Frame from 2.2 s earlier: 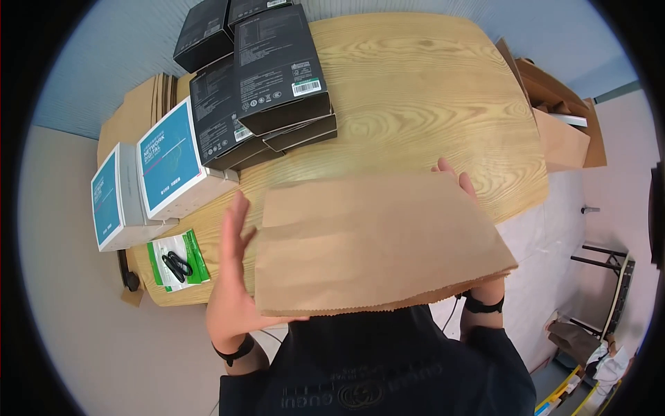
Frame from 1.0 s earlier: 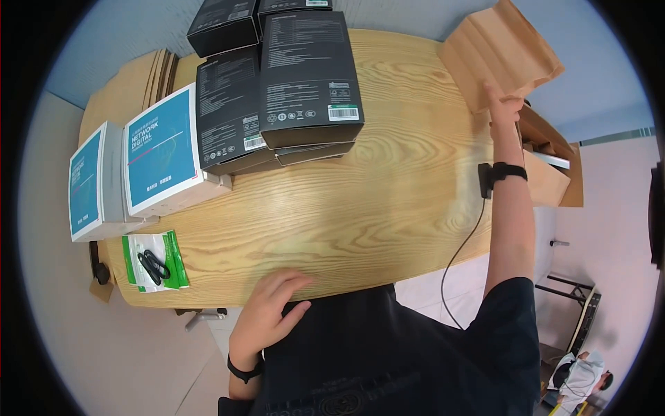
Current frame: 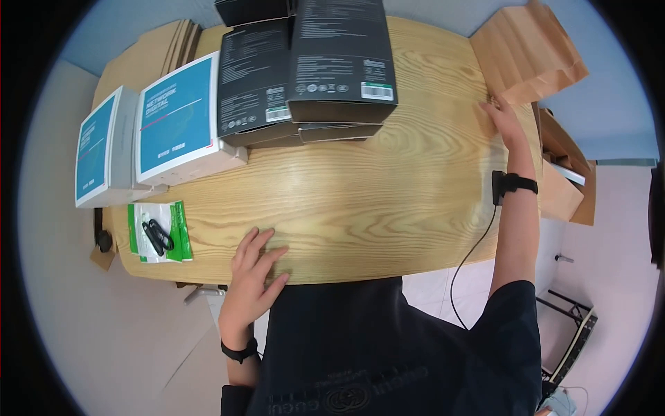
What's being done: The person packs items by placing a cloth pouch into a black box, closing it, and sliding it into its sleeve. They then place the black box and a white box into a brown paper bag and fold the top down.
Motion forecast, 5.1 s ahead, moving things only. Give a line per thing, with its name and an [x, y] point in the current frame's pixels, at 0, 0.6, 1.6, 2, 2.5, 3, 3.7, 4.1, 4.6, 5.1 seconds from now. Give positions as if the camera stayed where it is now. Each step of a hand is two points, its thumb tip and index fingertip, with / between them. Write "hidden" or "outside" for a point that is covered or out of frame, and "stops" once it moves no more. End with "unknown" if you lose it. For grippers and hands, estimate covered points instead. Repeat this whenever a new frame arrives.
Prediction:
white and teal box: [103, 149] [103, 149] [144, 254] [296, 244] [307, 233] [289, 225] [285, 219] [299, 221] stops
black printed box: [342, 55] [342, 55] [342, 55] [342, 55] [342, 55] [312, 129] [329, 233] [303, 233] [282, 231] [287, 229]
left hand: [284, 278]/[284, 252] [216, 276]/[210, 258] [177, 306]/[162, 306] [303, 305]/[324, 298] [305, 288]/[286, 248] [264, 259]/[229, 223] [260, 256]/[233, 218] [225, 265]/[230, 224] [235, 270]/[217, 222] [85, 180]/[92, 163]
right hand: [484, 100]/[494, 89] [425, 227]/[422, 192] [379, 274]/[376, 228] [351, 261]/[352, 211] [370, 145]/[403, 73] [331, 215]/[318, 134] [362, 265]/[348, 215] [352, 209]/[351, 165] [340, 231]/[350, 166] [379, 190]/[361, 183]

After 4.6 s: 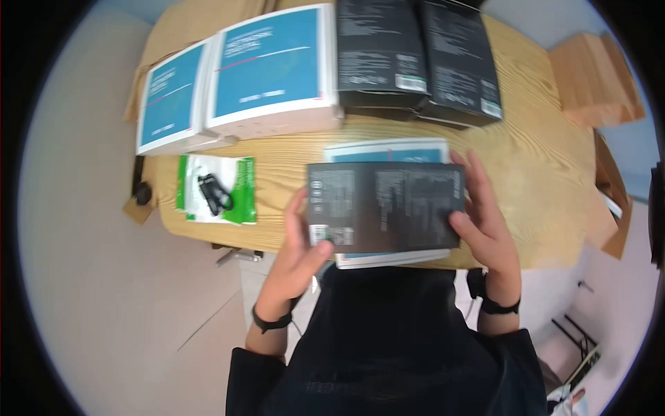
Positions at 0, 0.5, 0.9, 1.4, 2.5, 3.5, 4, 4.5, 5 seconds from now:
brown paper bag: [197, 21] [197, 21] [197, 21] [214, 5] [529, 232] [529, 265] [542, 256] [535, 272] [560, 289]
left hand: [331, 244]/[305, 186] [140, 112]/[152, 95] [199, 26]/[183, 41] [198, 23]/[193, 30] [461, 323]/[478, 339] [472, 268]/[476, 260] [513, 298]/[501, 290] [469, 252]/[464, 259] [501, 343]/[517, 359]
right hand: [449, 216]/[466, 153] [481, 183]/[455, 171] [464, 187]/[450, 177] [473, 185]/[455, 175] [586, 269]/[567, 223] [590, 256]/[584, 248] [520, 287]/[553, 228] [595, 276]/[609, 237] [615, 309]/[637, 259]

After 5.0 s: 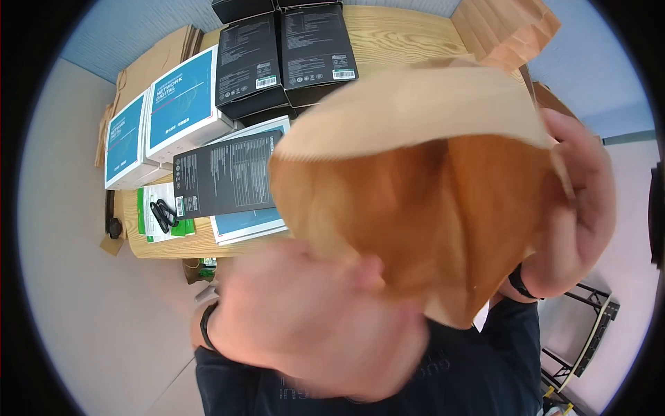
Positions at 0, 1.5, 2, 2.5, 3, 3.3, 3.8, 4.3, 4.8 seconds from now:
brown paper bag: [421, 187] [385, 252] [368, 268] [427, 158] [384, 172] [377, 153] [443, 170] [426, 195] [434, 164]
right hand: [562, 196]/[557, 115] [594, 171]/[518, 108] [491, 157]/[492, 146] [544, 129]/[543, 120] [517, 139]/[524, 97] [476, 245]/[459, 282] [527, 268]/[571, 241] [528, 285]/[576, 254] [512, 240]/[517, 195]

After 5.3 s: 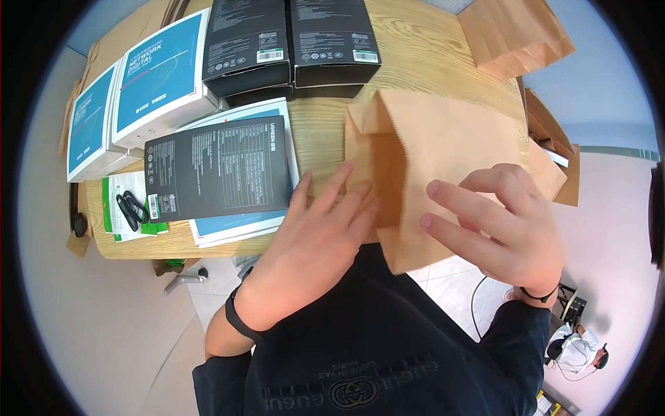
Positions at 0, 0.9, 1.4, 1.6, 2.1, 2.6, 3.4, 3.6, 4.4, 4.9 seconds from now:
white and teal box: [243, 177] [243, 177] [243, 177] [243, 177] [242, 174] [277, 181] [296, 200] stops
black printed box: [217, 170] [217, 170] [217, 170] [218, 172] [235, 175] [284, 184] [283, 214] [270, 232] [285, 190] [268, 210]
brown paper bag: [436, 172] [437, 163] [436, 157] [434, 153] [435, 152] [440, 165] [445, 166] [440, 160] [431, 159] [427, 160]
left hand: [351, 245]/[370, 204] [375, 256]/[406, 200] [169, 229]/[139, 177] [200, 245]/[175, 192] [176, 194]/[186, 177] [225, 200]/[220, 174] [212, 229]/[230, 192] [185, 235]/[212, 189] [223, 182]/[225, 151] [221, 251]/[212, 222]
right hand: [470, 240]/[442, 211] [404, 247]/[401, 200] [412, 206]/[430, 197] [424, 199]/[430, 194] [433, 197]/[431, 190] [399, 206]/[385, 181] [409, 206]/[391, 170] [418, 198]/[401, 173] [414, 204]/[411, 201] [408, 201]/[393, 186]

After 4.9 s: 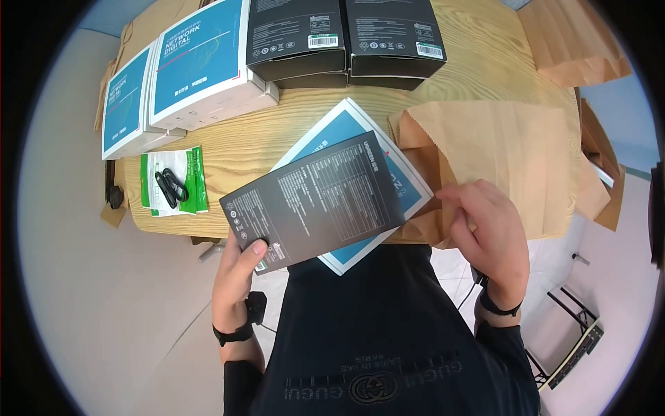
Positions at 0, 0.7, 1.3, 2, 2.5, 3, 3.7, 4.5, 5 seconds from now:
white and teal box: [344, 187] [325, 177] [349, 198] [320, 148] [336, 129] [350, 132] [379, 127] [392, 137] hidden
black printed box: [314, 202] [336, 220] [321, 261] [332, 203] [343, 180] [358, 189] [390, 190] hidden hidden
brown paper bag: [483, 168] [483, 187] [482, 170] [483, 157] [493, 161] [497, 152] [503, 159] [493, 165] [493, 167]
left hand: [262, 242]/[254, 207] [292, 264]/[302, 234] [241, 273]/[274, 227] [276, 239]/[290, 198] [260, 219]/[288, 183] [302, 223]/[318, 191] [352, 201]/[323, 149] [395, 127]/[407, 91] [385, 141]/[393, 131]
right hand: [460, 213]/[447, 196] [437, 230]/[427, 218] [446, 233]/[439, 226] [453, 251]/[438, 246] [453, 250]/[452, 245] [464, 231]/[460, 230] [593, 182]/[595, 175] [492, 264]/[497, 250] [430, 253]/[443, 237]

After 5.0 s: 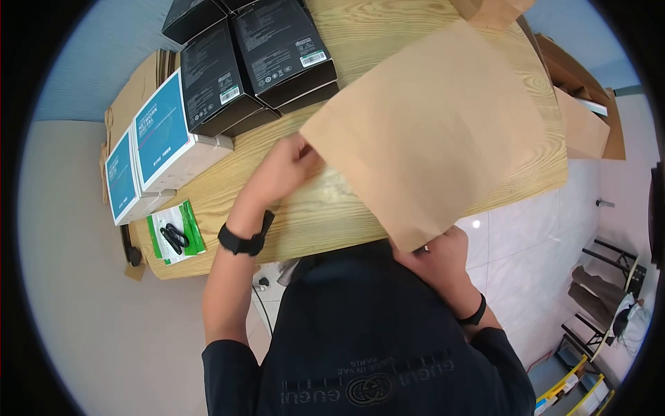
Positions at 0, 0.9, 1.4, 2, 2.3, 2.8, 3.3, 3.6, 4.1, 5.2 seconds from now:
brown paper bag: [428, 135] [466, 109] [416, 175] [404, 167] [403, 180] [446, 102] [448, 138] [442, 116] [448, 95] [449, 2]
left hand: [320, 151]/[328, 141] [133, 11]/[218, 2] [292, 297]/[271, 173] [338, 200]/[337, 119] [325, 199]/[330, 161] [325, 162]/[280, 60] [370, 36]/[454, 23] [367, 37]/[402, 28] [428, 192]/[420, 115] outside
right hand: [395, 242]/[402, 223] [627, 160]/[605, 123] [545, 57]/[529, 18] [482, 184]/[500, 148] [475, 204]/[481, 162] [488, 183]/[520, 138] [472, 182]/[488, 132] [471, 173]/[494, 127] [468, 169]/[496, 138] [464, 162]/[482, 137]

